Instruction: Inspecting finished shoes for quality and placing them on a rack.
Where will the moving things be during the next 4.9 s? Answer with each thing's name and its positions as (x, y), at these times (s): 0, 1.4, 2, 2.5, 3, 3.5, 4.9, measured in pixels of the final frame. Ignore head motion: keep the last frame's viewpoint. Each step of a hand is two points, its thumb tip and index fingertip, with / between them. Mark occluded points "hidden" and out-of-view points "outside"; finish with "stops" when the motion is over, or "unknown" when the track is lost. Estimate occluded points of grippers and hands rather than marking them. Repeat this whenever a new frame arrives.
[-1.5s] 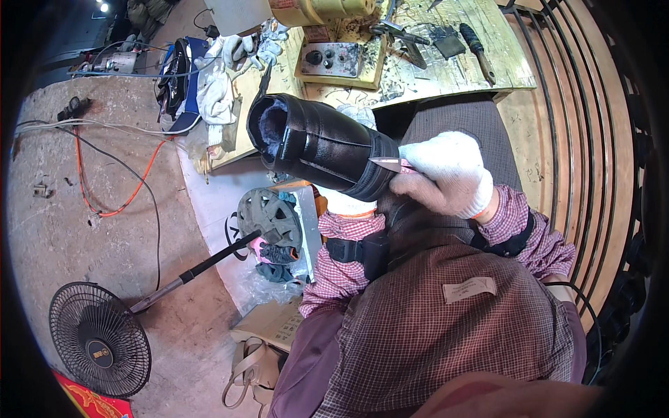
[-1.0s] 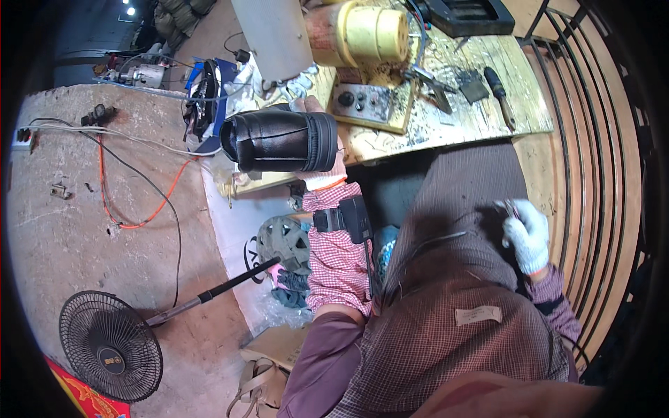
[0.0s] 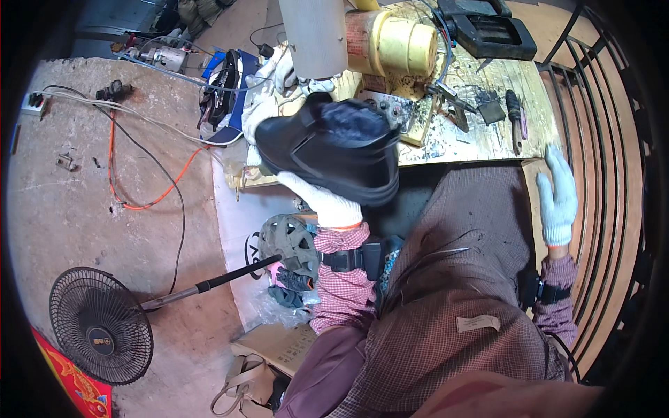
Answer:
black leather ankle shoe: (329, 152) (306, 143) (352, 182) (323, 151) (315, 131) (323, 160) (384, 209)
left hand: (276, 173)/(302, 129) (269, 148)/(280, 136) (333, 174)/(359, 156) (294, 156)/(309, 135) (310, 129)/(306, 113) (331, 139)/(324, 125) (345, 193)/(372, 170)
right hand: (545, 174)/(550, 151) (462, 240)/(454, 232) (451, 260)/(439, 244) (511, 250)/(516, 224) (504, 249)/(506, 222) (508, 248)/(508, 221) (499, 261)/(499, 235)

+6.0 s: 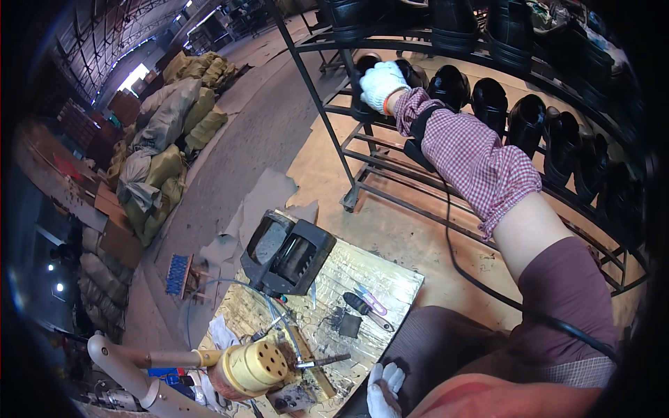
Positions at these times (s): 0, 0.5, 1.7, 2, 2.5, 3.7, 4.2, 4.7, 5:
black leather ankle shoe: (366, 92) (397, 106) stops
black leather ankle shoe: (355, 17) (355, 17) (412, 35) (401, 334) outside outside outside outside outside
black metal wheeled shoe rack: (476, 141) (469, 140) (498, 178) stops
left hand: (362, 386)/(372, 365) (371, 382)/(377, 360) (384, 386)/(383, 362) (365, 409)/(389, 360) outside outside outside outside outside
right hand: (366, 97)/(372, 89) (402, 47)/(400, 41) (395, 19)/(401, 0) (460, 380)/(446, 365) (451, 395)/(425, 381) (455, 358)/(436, 347) (448, 361)/(429, 352) outside (441, 406)/(440, 400)

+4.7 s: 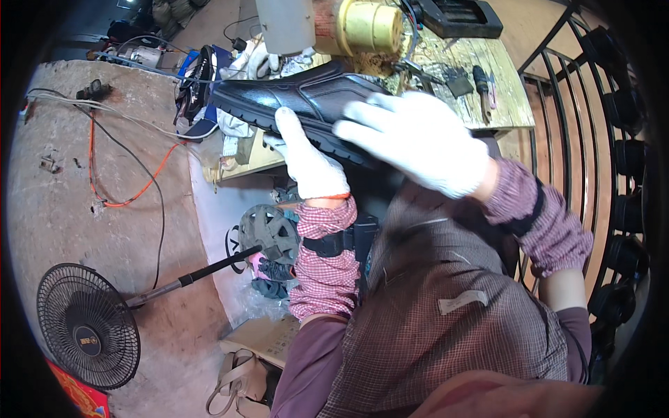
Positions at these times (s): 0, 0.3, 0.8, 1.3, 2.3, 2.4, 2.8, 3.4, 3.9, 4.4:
black leather ankle shoe: (308, 110) (286, 120) (336, 146) (309, 110) (341, 174) (349, 175) (420, 129) hidden hidden hidden
left hand: (278, 112)/(272, 127) (255, 129)/(252, 134) (317, 136)/(339, 120) (294, 100)/(317, 81) (337, 164)/(362, 155) (334, 171)/(368, 157) (367, 138)/(410, 107) (419, 119)/(449, 114) (446, 144)/(472, 135) (356, 158)/(389, 149)
right hand: (385, 148)/(350, 128) (452, 229)/(453, 224) (501, 206)/(503, 178) (510, 202)/(511, 178) (495, 213)/(495, 187) (493, 214)/(494, 188) (473, 250)/(463, 233) unknown

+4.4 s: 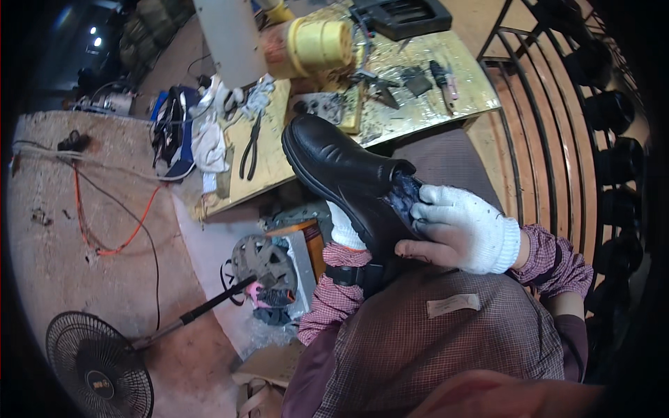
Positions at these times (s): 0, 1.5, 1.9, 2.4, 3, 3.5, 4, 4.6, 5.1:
black leather ankle shoe: (350, 183) (269, 135) (288, 155) (290, 161) (230, 114) (248, 125) (246, 134) (239, 120) (247, 148)
left hand: (329, 175)/(360, 160) (261, 123)/(288, 107) (248, 178)/(269, 135) (246, 186)/(264, 148) (214, 115)/(207, 134) (223, 126)/(223, 144) (228, 137)/(216, 153) (214, 120)/(221, 123) (226, 163)/(219, 163)
right hand: (423, 248)/(400, 241) (471, 195)/(466, 166) (470, 198)/(465, 171) (468, 200)/(463, 173) (467, 195)/(459, 170) (423, 161)/(404, 129) (443, 213)/(440, 212) (453, 167)/(440, 136) (414, 210)/(373, 187)

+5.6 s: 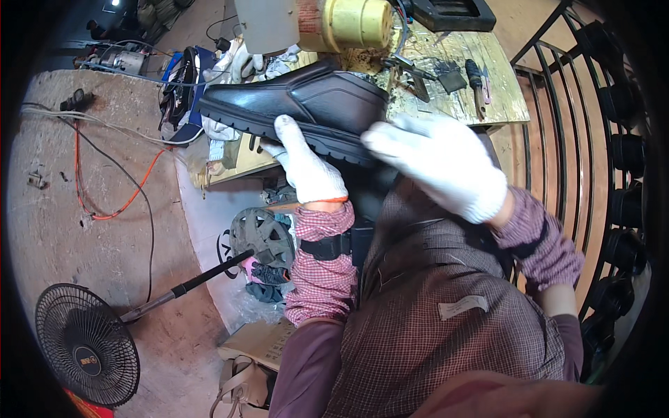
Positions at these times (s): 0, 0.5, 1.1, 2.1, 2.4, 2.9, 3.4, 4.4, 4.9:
black leather ankle shoe: (298, 112) (251, 93) (246, 112) (406, 145) (537, 142) hidden hidden hidden hidden
left hand: (279, 119)/(263, 134) (228, 96)/(216, 115) (207, 158)/(239, 121) (367, 164)/(404, 135) (450, 138)/(473, 114) (450, 153)/(477, 127) (470, 174)/(481, 140) (240, 124)/(263, 102) (242, 115)/(263, 100)
right hand: (405, 168)/(373, 139) (470, 220)/(455, 205) (465, 206)/(458, 173) (466, 243)/(458, 226) (531, 252)/(538, 234) unknown

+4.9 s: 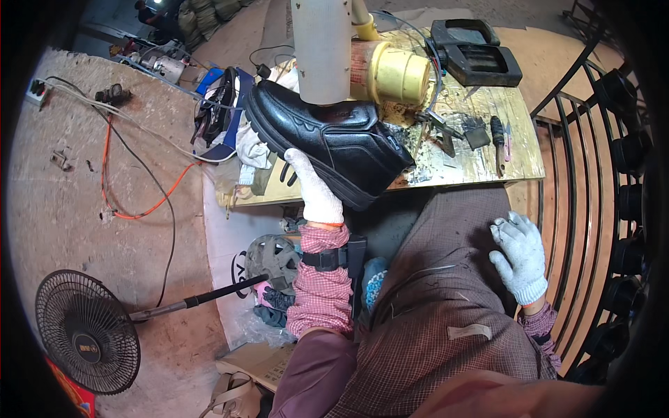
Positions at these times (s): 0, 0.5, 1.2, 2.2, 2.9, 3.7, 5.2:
black leather ankle shoe: (329, 143) (292, 116) (328, 144) (305, 136) (336, 168) (330, 171) hidden
left hand: (283, 151)/(301, 137) (271, 112)/(265, 120) (307, 154)/(294, 152) (289, 126)/(267, 141) (280, 193)/(309, 156) (289, 180)/(313, 150) (502, 205)/(528, 187)
right hand: (495, 255)/(497, 230) (497, 251)/(500, 228) (377, 213)/(348, 192) (461, 222)/(448, 191) (478, 261)/(475, 237) (487, 256)/(486, 231) unknown

